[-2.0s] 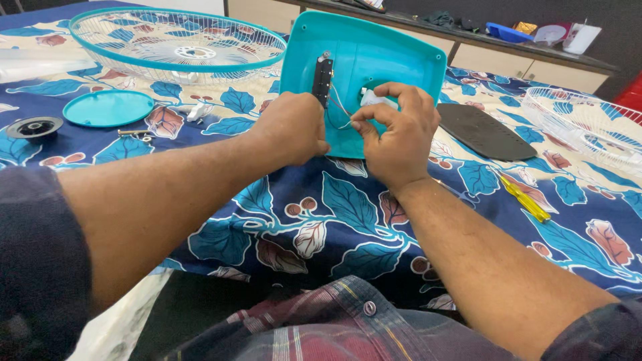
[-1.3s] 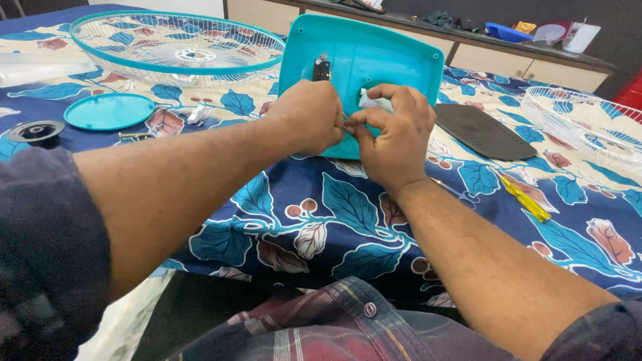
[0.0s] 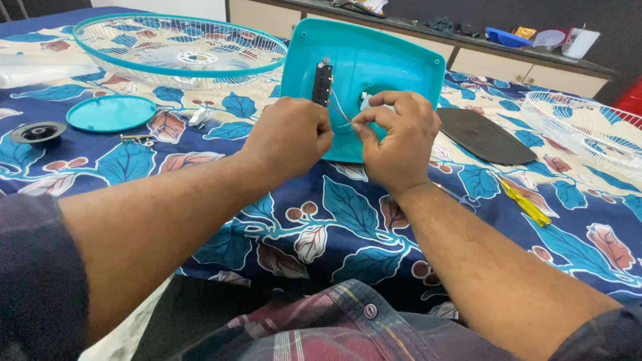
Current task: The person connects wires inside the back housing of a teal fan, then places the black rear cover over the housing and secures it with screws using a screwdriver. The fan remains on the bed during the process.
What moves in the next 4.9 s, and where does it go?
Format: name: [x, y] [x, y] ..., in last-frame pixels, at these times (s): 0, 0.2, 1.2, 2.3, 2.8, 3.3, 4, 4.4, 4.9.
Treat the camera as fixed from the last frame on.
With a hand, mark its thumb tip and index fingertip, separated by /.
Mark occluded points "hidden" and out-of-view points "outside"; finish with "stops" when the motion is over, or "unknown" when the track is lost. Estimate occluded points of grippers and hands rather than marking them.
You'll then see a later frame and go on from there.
left hand: [325, 132]/[321, 137] [318, 110]/[308, 92] [320, 105]/[311, 80] stops
right hand: [355, 126]/[357, 124] [355, 115]/[356, 113] [338, 99]/[341, 98] [347, 99]/[343, 97] [336, 97]/[338, 97] [335, 96]/[338, 96] stops

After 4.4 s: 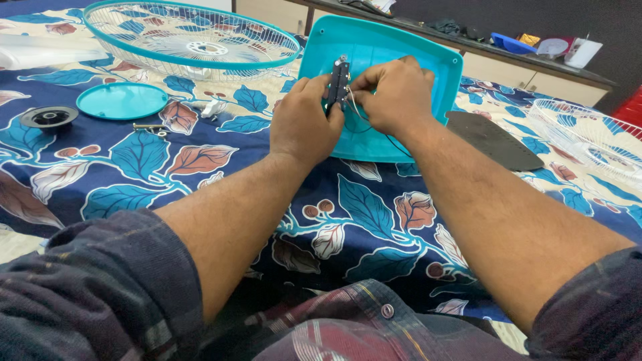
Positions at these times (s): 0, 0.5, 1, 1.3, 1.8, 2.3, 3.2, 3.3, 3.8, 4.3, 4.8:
left hand: [338, 106]/[332, 79] [338, 107]/[333, 78] [338, 107]/[333, 79] [339, 108]/[334, 79] [338, 108]/[333, 79] [342, 100]/[333, 67] [341, 89]/[335, 83] [341, 91]/[335, 79] [344, 98]/[343, 80] [345, 85]/[337, 81] [345, 90]/[339, 87]
right hand: [352, 98]/[354, 91] [354, 96]/[355, 90] [353, 97]/[352, 91] [352, 96]/[353, 91] [355, 92]/[373, 74] stops

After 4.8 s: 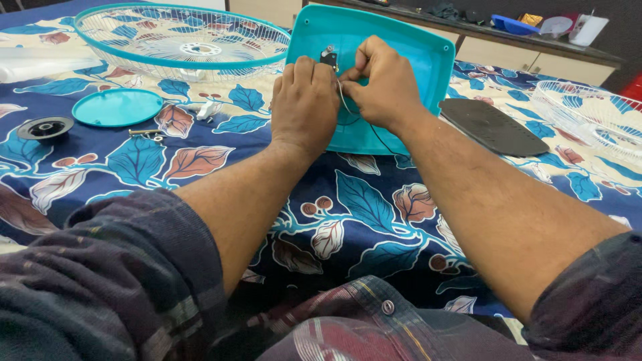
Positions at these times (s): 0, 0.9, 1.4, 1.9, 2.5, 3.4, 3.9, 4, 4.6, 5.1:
left hand: [334, 83]/[328, 80] [325, 94]/[330, 89] [322, 90]/[319, 66] [326, 96]/[317, 64] [325, 94]/[318, 66] [307, 62]/[303, 55] [296, 134]/[274, 100] [295, 130]/[276, 102] [304, 124]/[292, 104] [380, 125]/[398, 77]
right hand: [343, 86]/[361, 67] [343, 94]/[358, 66] [340, 83]/[358, 66] [341, 78]/[355, 64] [343, 95]/[346, 85] [415, 55]/[416, 50] [491, 155]/[504, 140] [499, 157]/[507, 146] [408, 132]/[416, 126] [409, 117]/[422, 115]

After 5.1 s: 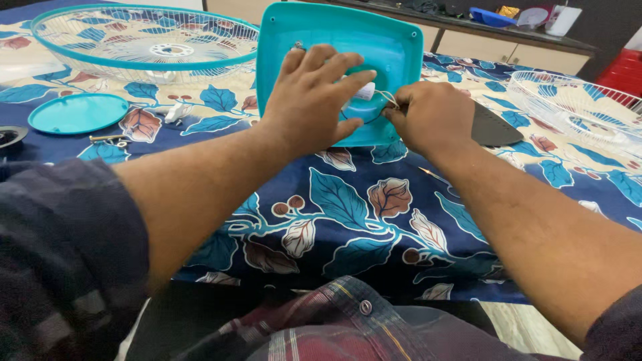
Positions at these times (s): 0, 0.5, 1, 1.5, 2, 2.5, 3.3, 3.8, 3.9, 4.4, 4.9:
black vented cover: [492, 125] [492, 125] [492, 125] [492, 125] [492, 125] [492, 125] [492, 125] [509, 102] [523, 100] [604, 91] [610, 32]
white cylindrical capacitor: [364, 90] [361, 79] [348, 79] [343, 79] [341, 76] [343, 79] [346, 84] [346, 84] [346, 84] [346, 84] hidden
left hand: [355, 123]/[369, 74] [366, 92]/[352, 76] [352, 89]/[341, 76] [346, 87]/[329, 76] [342, 87]/[322, 72] [339, 75]/[319, 67] [406, 129]/[405, 114] [446, 174]/[440, 166] [449, 165]/[441, 157] [448, 132]/[441, 142] [311, 34]/[384, 82]
right hand: [385, 114]/[398, 112] [391, 91]/[408, 80] [377, 63]/[380, 66] [357, 52]/[356, 44] [351, 74]/[355, 84] [352, 89]/[347, 73] [476, 101]/[486, 96] [471, 140]/[477, 128] [479, 134]/[485, 134] outside outside

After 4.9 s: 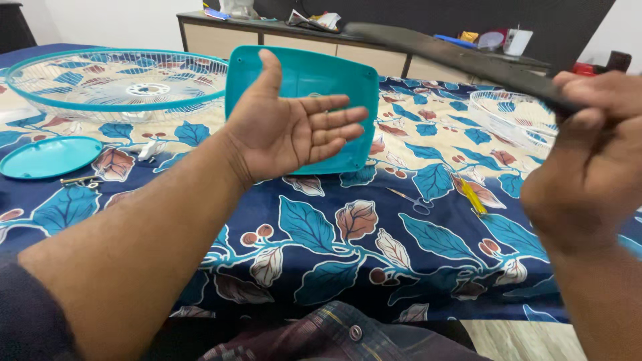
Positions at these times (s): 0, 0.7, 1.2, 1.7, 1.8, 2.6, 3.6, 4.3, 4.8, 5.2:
black vented cover: [466, 62] [284, 95] [294, 102] [305, 104] [305, 104] [298, 102] [308, 102] [308, 102] stops
left hand: [265, 57]/[341, 98] [232, 113]/[226, 119] [245, 119]/[226, 117] [254, 116]/[225, 100] [253, 117]/[228, 99] [239, 111]/[218, 111] [249, 111]/[245, 106] [248, 102]/[258, 107] [252, 44]/[262, 78] [257, 43]/[252, 77]
right hand: [585, 113]/[576, 109] [371, 118]/[378, 99] [373, 124]/[386, 107] [380, 122]/[393, 109] [380, 123]/[391, 107] [372, 120]/[386, 100] [377, 118]/[368, 116] [375, 119]/[368, 116] [375, 119]/[368, 116] [381, 76]/[370, 82]

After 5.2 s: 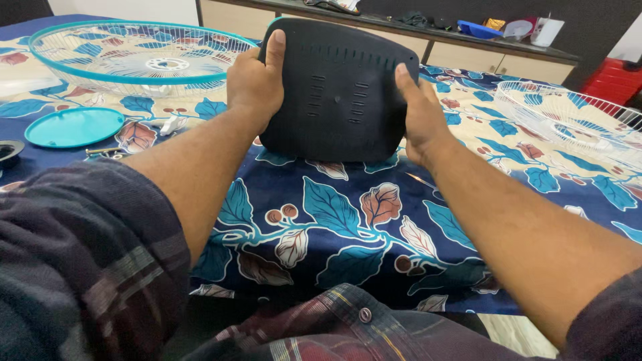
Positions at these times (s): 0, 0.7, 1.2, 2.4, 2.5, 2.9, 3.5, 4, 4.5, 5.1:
black vented cover: [337, 92] [338, 93] [331, 91] [331, 91] [330, 93] [319, 93] stops
left hand: [280, 32]/[271, 68] [306, 108]/[283, 73] [296, 110]/[276, 75] [290, 123]/[262, 93] [279, 114]/[249, 88] [115, 110]/[108, 112] [115, 154]/[124, 140] [109, 148]/[114, 149] [126, 130]/[124, 128] [148, 144]/[124, 132]
right hand: [404, 70]/[390, 76] [390, 60]/[392, 74] [361, 116]/[387, 93] [380, 101]/[420, 95] [386, 89]/[442, 71] [239, 164]/[241, 152] [165, 180]/[174, 170] [167, 180]/[176, 174] [165, 182]/[176, 174] [173, 190]/[179, 182]

